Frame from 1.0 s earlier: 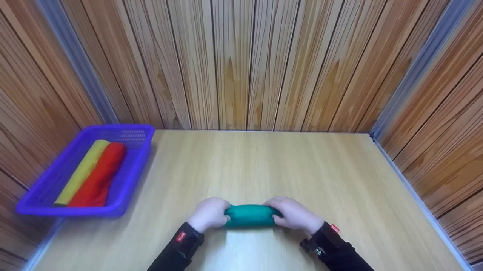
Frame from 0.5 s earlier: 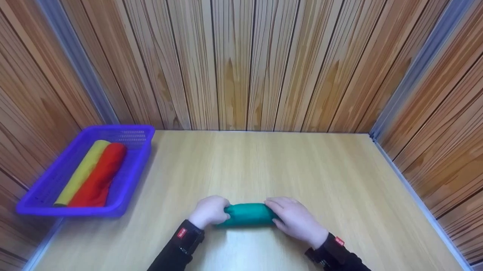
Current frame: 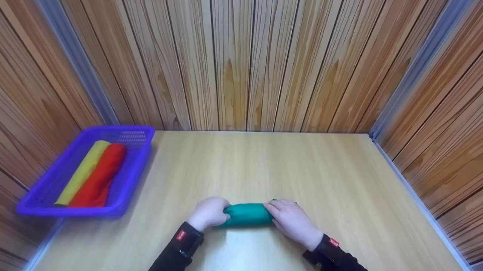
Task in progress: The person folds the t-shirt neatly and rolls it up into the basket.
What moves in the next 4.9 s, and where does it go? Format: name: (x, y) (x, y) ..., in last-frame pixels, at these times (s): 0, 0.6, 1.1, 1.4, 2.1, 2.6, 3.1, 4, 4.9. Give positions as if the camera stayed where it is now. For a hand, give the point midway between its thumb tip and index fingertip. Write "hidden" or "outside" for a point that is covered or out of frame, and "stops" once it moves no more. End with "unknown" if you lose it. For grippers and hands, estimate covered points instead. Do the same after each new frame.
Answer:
left hand: (231, 215) (235, 211) (233, 213) (231, 217) (234, 210) (236, 207) (249, 204) (249, 210) (252, 212)
right hand: (272, 212) (271, 211) (272, 211) (271, 211) (270, 204) stops

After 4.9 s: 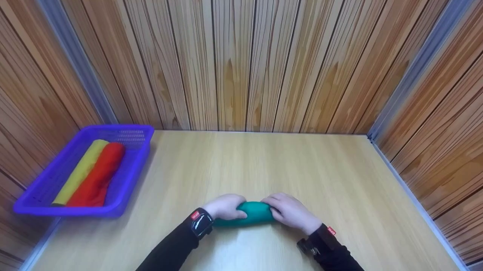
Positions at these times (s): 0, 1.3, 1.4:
rolled green t-shirt: (250, 212) (235, 206) (233, 204)
left hand: (251, 212) (228, 205) (225, 203)
right hand: (269, 206) (252, 197) (252, 194)

